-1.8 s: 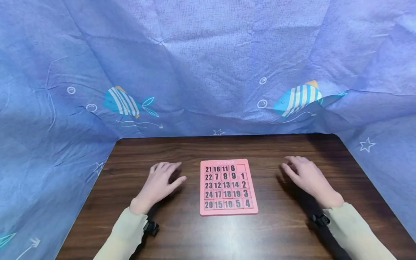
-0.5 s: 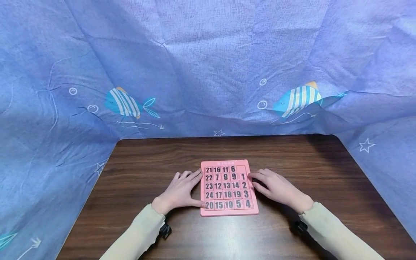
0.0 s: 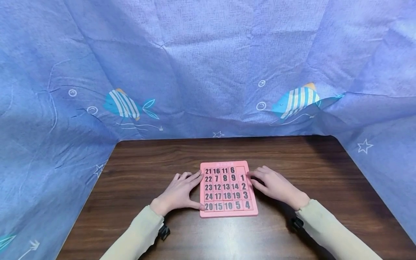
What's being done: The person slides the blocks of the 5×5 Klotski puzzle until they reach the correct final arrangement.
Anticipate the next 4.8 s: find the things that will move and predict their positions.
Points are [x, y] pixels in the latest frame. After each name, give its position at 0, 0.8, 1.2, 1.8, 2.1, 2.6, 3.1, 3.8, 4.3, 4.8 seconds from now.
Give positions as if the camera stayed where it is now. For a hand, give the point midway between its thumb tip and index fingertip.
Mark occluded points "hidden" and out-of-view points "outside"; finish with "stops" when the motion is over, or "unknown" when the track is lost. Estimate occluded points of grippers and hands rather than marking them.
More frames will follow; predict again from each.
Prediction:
pink number 1 tile: [242, 178] [243, 175] [242, 170] [241, 165] stops
pink number 2 tile: [244, 186] [244, 186] [244, 186] [245, 185] [244, 179] [241, 172] stops
pink number 3 tile: [246, 196] [246, 196] [246, 196] [246, 196] [246, 196] [246, 195] [245, 186] [242, 179] stops
pink number 4 tile: [248, 205] [248, 205] [248, 205] [248, 205] [248, 205] [248, 205] [248, 205] [247, 198] [243, 188] [243, 188]
right hand: [250, 180] [246, 183] [244, 178] [249, 191] [248, 184] [252, 196] [250, 192] [251, 209] [245, 206] [239, 207]

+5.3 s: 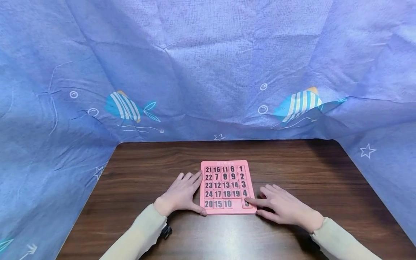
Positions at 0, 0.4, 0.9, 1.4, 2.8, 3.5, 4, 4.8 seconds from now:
pink number 10 tile: [228, 204] [228, 204] [227, 199] [237, 199] stops
pink number 15 tile: [218, 204] [218, 204] [218, 204] [218, 204] [227, 200] hidden hidden hidden
pink number 20 tile: [209, 204] [209, 204] [209, 204] [209, 204] [209, 204] [213, 199] [218, 199] [218, 199]
right hand: [251, 209] [249, 204] [232, 206] [243, 205] [233, 208] [219, 207] [219, 200] [213, 203]

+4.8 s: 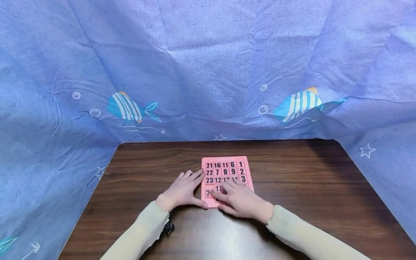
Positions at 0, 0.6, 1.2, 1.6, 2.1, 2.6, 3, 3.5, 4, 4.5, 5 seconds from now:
pink number 23 tile: [209, 181] [209, 181] [209, 181] [209, 185] [210, 189] stops
pink number 22 tile: [209, 173] [209, 173] [209, 173] [209, 173] [209, 173] [209, 174] [209, 178] [210, 181] stops
right hand: [214, 202] [214, 199] [213, 190] [213, 194] [213, 198] [212, 181] [212, 186] [213, 184] [211, 175] [211, 183] [218, 174]

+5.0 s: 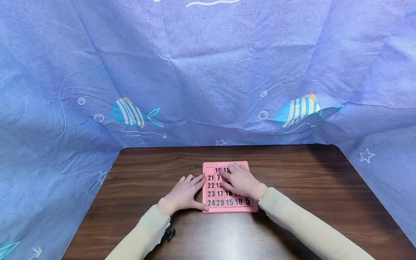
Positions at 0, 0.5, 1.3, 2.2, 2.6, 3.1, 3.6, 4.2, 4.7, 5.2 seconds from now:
right hand: [219, 178] [212, 179] [227, 177] [228, 176] [234, 177] [226, 177] [237, 176] [240, 177] [236, 177] [246, 186]

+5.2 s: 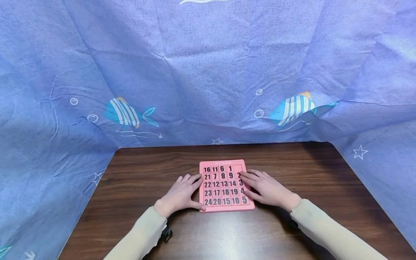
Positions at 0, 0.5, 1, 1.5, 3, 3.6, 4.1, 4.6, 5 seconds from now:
pink number 4 tile: [242, 191] [242, 191] [242, 191] [242, 191] [241, 185] stops
pink number 5 tile: [244, 200] [244, 200] [244, 200] [244, 200] [244, 200] [244, 200] [244, 198] [243, 191] [243, 190]
right hand: [243, 185] [240, 179] [240, 179] [245, 189] [248, 193] [245, 193] [252, 204] [248, 197] [244, 205]

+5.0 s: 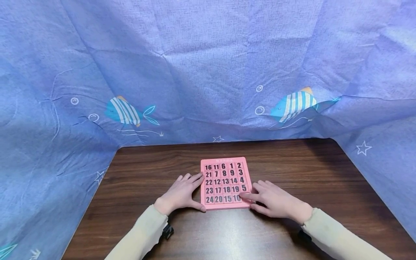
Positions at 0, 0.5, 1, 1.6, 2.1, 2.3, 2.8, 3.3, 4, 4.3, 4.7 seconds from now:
pink number 10 tile: [237, 198] [243, 198] [246, 198] [246, 197] [245, 197] [245, 197] hidden hidden hidden hidden hidden
pink number 15 tile: [228, 199] [228, 199] [228, 199] [228, 199] [237, 199] [236, 199] hidden hidden hidden hidden hidden
pink number 20 tile: [218, 199] [218, 199] [218, 199] [218, 199] [218, 199] [218, 199] [219, 200] [227, 199] hidden hidden hidden
pink number 24 tile: [210, 200] [210, 200] [210, 200] [210, 200] [210, 200] [210, 200] [210, 200] [210, 200] [210, 200] [214, 200] [218, 200]
right hand: [245, 203] [248, 206] [250, 205] [233, 208] [243, 207] [240, 207] [223, 208] [232, 206] [214, 207] [218, 207] [224, 206]

